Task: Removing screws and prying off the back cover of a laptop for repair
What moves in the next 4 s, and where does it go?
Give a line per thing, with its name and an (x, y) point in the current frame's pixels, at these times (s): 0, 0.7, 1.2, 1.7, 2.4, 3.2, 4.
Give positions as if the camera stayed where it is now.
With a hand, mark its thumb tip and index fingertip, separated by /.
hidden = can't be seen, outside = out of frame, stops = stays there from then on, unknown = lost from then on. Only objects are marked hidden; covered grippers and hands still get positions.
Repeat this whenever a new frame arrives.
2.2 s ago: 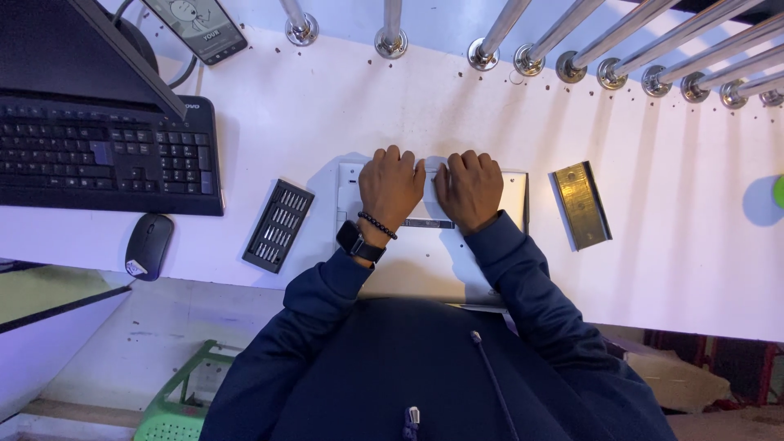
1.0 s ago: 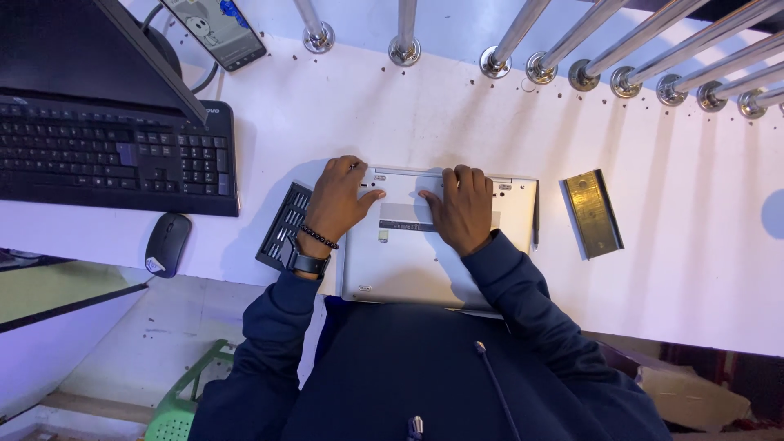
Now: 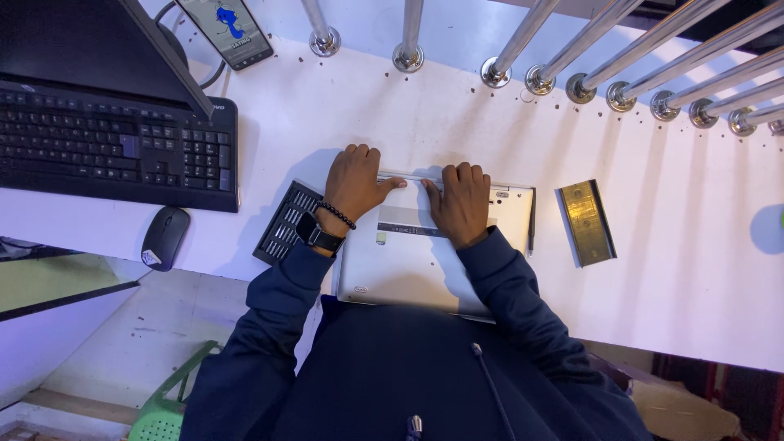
black precision screwdriver: (532, 220) (532, 220) (532, 220) (533, 216) (536, 209) (523, 188) (519, 191)
left hand: (400, 184)/(374, 170) (405, 185)/(371, 168) (409, 185)/(368, 171) (428, 197)/(422, 181) (447, 206)/(427, 180) (446, 191)/(432, 177) (447, 189)/(438, 179)
right hand: (423, 182)/(446, 183) (416, 193)/(441, 181) (415, 192)/(441, 179) (467, 199)/(493, 189) (536, 222)/(544, 204) (525, 185)/(528, 185) (507, 192)/(519, 185)

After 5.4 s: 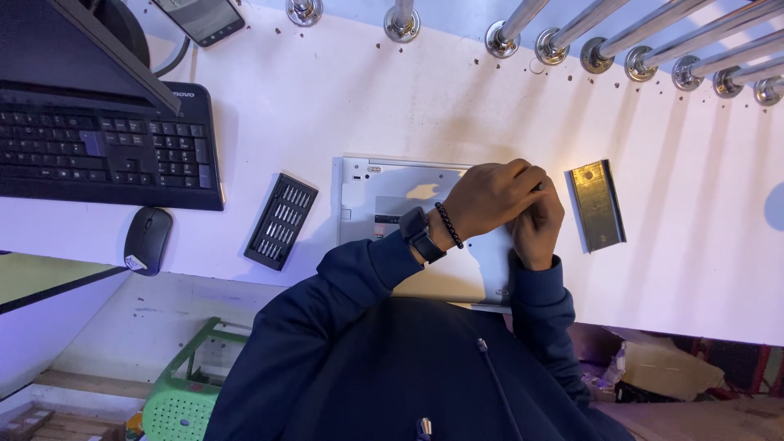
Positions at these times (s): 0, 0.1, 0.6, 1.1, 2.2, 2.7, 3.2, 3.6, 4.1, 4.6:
black precision screwdriver: (537, 187) (537, 188) (540, 191) (542, 194) (377, 177) (372, 172) hidden hidden hidden (366, 175)
left hand: (542, 195)/(541, 180) (550, 192)/(541, 178) (530, 196)/(555, 188) (490, 227)/(503, 200) (360, 232)/(370, 228) (360, 232)/(370, 228) (338, 193)/(337, 162) (370, 173)/(369, 161) (370, 176)/(375, 144) (375, 167)/(361, 168)
right hand: (525, 186)/(517, 193) (517, 183)/(516, 182) (520, 194)/(512, 197) (519, 188)/(537, 184) (365, 179)/(367, 175) (360, 174)/(359, 176) (368, 179)/(365, 181) (361, 174)/(347, 170) (379, 173)/(376, 175) (372, 172)/(368, 167)

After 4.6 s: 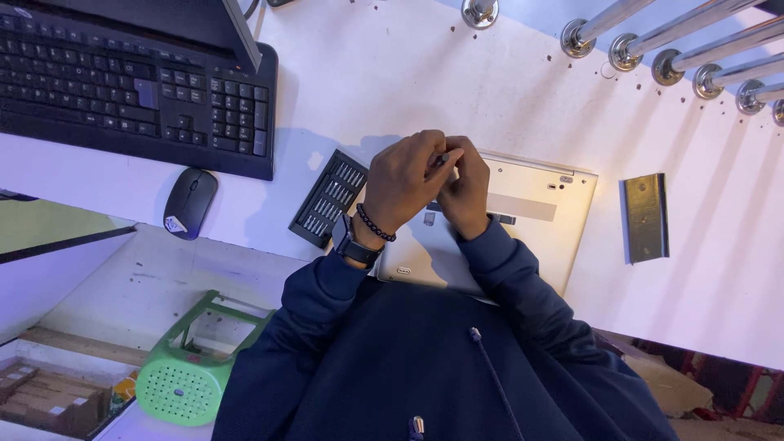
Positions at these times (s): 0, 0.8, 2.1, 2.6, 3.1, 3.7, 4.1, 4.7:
black precision screwdriver: (439, 159) (469, 135) hidden hidden (554, 148) (569, 176) (540, 168) (537, 170)
left hand: (456, 152)/(444, 150) (417, 174)/(413, 149) (427, 142)/(449, 136) (419, 148)/(450, 120) (457, 163)/(465, 150) (508, 194)/(502, 171) stops
right hand: (438, 157)/(437, 151) (451, 141)/(457, 132) (420, 157)/(420, 115) (427, 147)/(417, 141) (523, 146)/(554, 136) (546, 171)/(557, 167) (523, 166)/(532, 162) (522, 168)/(528, 165)

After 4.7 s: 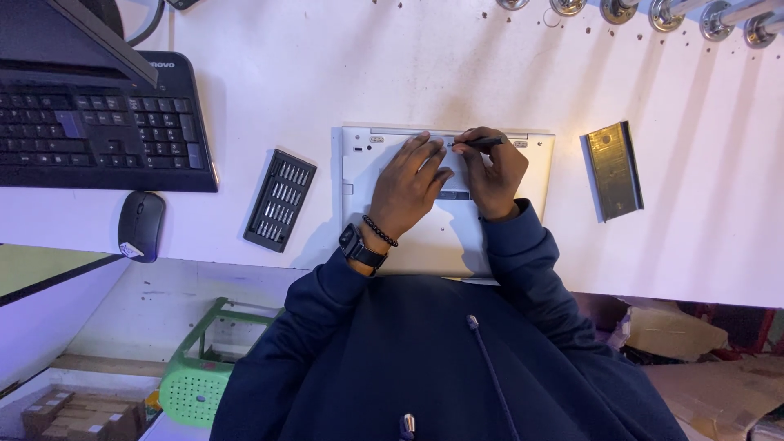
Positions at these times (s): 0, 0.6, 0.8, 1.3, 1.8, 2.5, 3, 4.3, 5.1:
black precision screwdriver: (478, 142) (469, 144) (466, 145) (458, 146) (453, 160) (608, 141) (597, 145) (571, 152) (483, 228)
left hand: (453, 170)/(446, 148) (456, 164)/(483, 156) (454, 157)/(481, 157) (488, 165)/(473, 131) (479, 155)/(454, 158) (440, 150)/(443, 148) (452, 148)/(446, 150) (451, 167)/(456, 160) (451, 150)/(465, 135)
right hand: (462, 142)/(469, 137) (449, 157)/(444, 130) (457, 155)/(453, 131) (463, 154)/(458, 149) (458, 155)/(453, 153) (578, 142)/(595, 133) (568, 141)/(579, 138) (568, 148)/(568, 144) (466, 231)/(477, 220)

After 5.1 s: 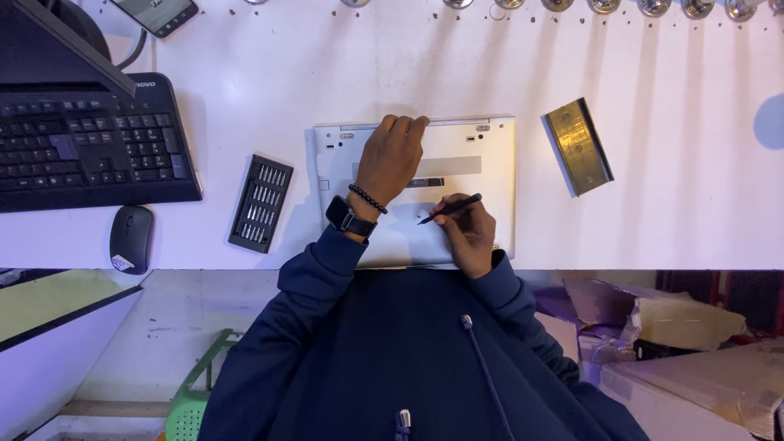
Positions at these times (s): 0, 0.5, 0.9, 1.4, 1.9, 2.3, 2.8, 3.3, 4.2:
black precision screwdriver: (451, 208) (443, 215) (442, 215) (444, 216) (434, 221) (440, 218) (425, 227) (433, 236) (443, 243)
left hand: (415, 140)/(425, 123) (390, 199)/(394, 183) (386, 218)/(390, 194) (386, 218)/(390, 194) (386, 219)/(390, 193) (385, 217)/(391, 193) (419, 241)/(426, 209) (446, 237)/(434, 229) (454, 247)/(466, 211)
right hand: (435, 213)/(444, 201) (432, 216)/(439, 208) (435, 215)/(438, 209) (437, 214)/(440, 210) (427, 219)/(429, 216) (432, 217)/(433, 212) (420, 225)/(412, 221) (416, 231)/(430, 207) (433, 235)/(437, 220)

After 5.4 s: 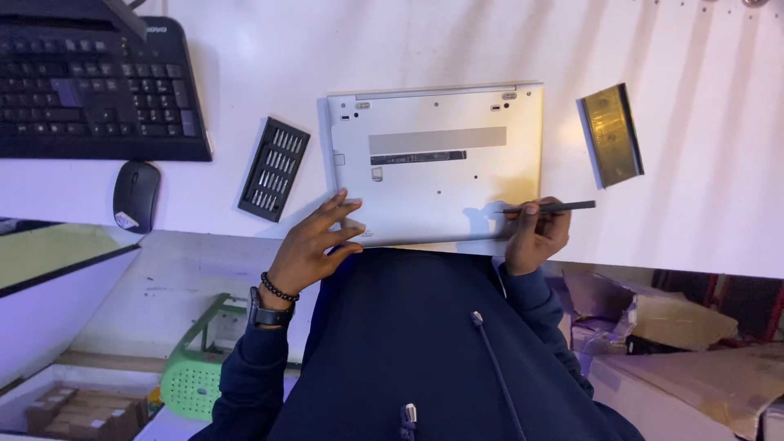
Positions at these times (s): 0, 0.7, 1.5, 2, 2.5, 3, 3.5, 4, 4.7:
silver laptop: (439, 167) (433, 162) (433, 162) (428, 162) (436, 147) (434, 140) stops
black precision screwdriver: (548, 208) (515, 189) (510, 189) (504, 189) (515, 168) (475, 200) (419, 239) (406, 253) (387, 263)
left hand: (364, 248)/(364, 232) (361, 246)/(353, 245) (360, 246)/(350, 247) (360, 249)/(356, 242) (364, 236)/(358, 225) (366, 233)/(364, 229) (374, 232)/(371, 225) (373, 231)/(370, 223) (378, 229)/(372, 205)
right hand: (533, 203)/(533, 205) (500, 185)/(502, 186) (495, 186)/(496, 186) (487, 187)/(489, 187) (504, 164)/(503, 165) (446, 204)/(462, 198) (393, 245)/(407, 236) (391, 250)/(391, 243) (379, 252)/(379, 251)

